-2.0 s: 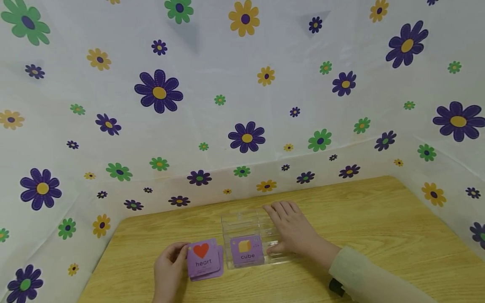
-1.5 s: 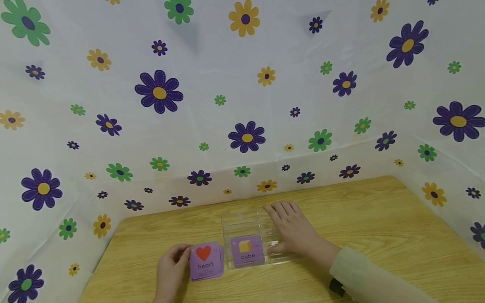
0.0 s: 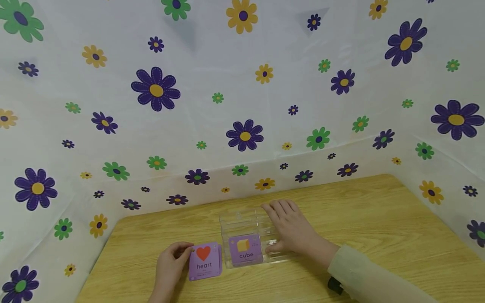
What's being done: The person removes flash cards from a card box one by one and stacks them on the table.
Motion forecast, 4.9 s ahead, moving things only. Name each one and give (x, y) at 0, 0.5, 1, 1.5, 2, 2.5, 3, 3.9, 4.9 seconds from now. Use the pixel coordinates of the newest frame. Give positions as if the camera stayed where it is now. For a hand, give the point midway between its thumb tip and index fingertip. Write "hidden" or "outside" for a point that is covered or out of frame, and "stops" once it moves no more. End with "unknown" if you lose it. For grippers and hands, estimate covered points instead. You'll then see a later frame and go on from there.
left hand: (188, 240) (188, 240) (188, 241) (187, 241) (187, 241) (187, 240) (188, 239) (191, 237) (200, 237)

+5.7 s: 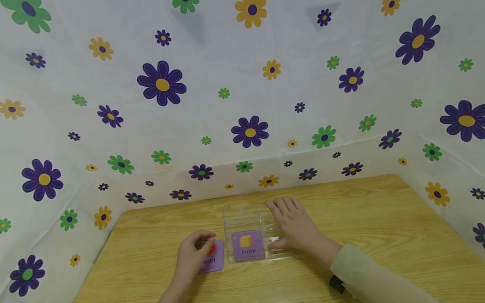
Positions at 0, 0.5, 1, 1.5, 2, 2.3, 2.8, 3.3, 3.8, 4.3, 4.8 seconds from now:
left hand: (210, 232) (214, 232) (217, 232) (220, 232) (223, 232) stops

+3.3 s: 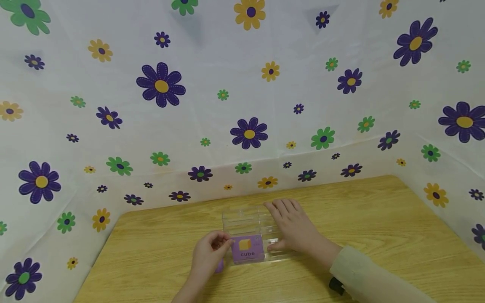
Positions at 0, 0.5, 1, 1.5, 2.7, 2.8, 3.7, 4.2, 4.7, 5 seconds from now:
purple cube flash card: (247, 248) (247, 247) (247, 245) (247, 245) (243, 246) (243, 246) (241, 243) stops
left hand: (226, 235) (225, 234) (225, 233) (225, 232) (221, 231) (221, 230) (220, 227) (219, 226) stops

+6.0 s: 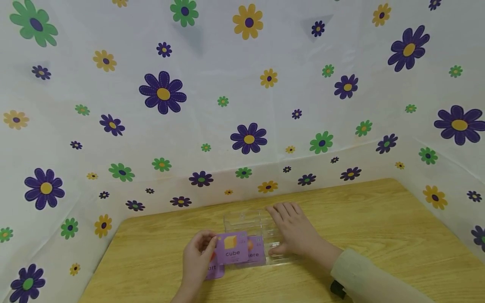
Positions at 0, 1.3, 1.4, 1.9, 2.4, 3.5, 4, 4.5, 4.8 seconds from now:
purple cube flash card: (233, 248) (224, 250) (223, 250) (218, 251) (214, 253) (207, 256) (209, 260) stops
left hand: (211, 231) (203, 233) (202, 233) (198, 234) (194, 236) (187, 238) stops

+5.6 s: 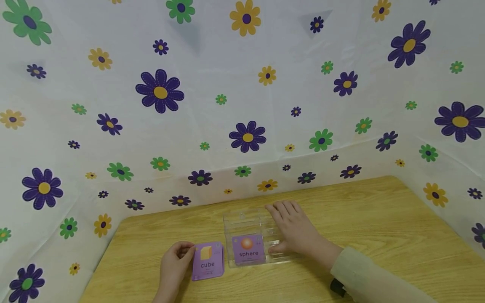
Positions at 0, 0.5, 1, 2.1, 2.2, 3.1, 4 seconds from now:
left hand: (190, 240) (189, 241) (189, 241) (187, 238) (187, 238) (194, 235) (204, 234)

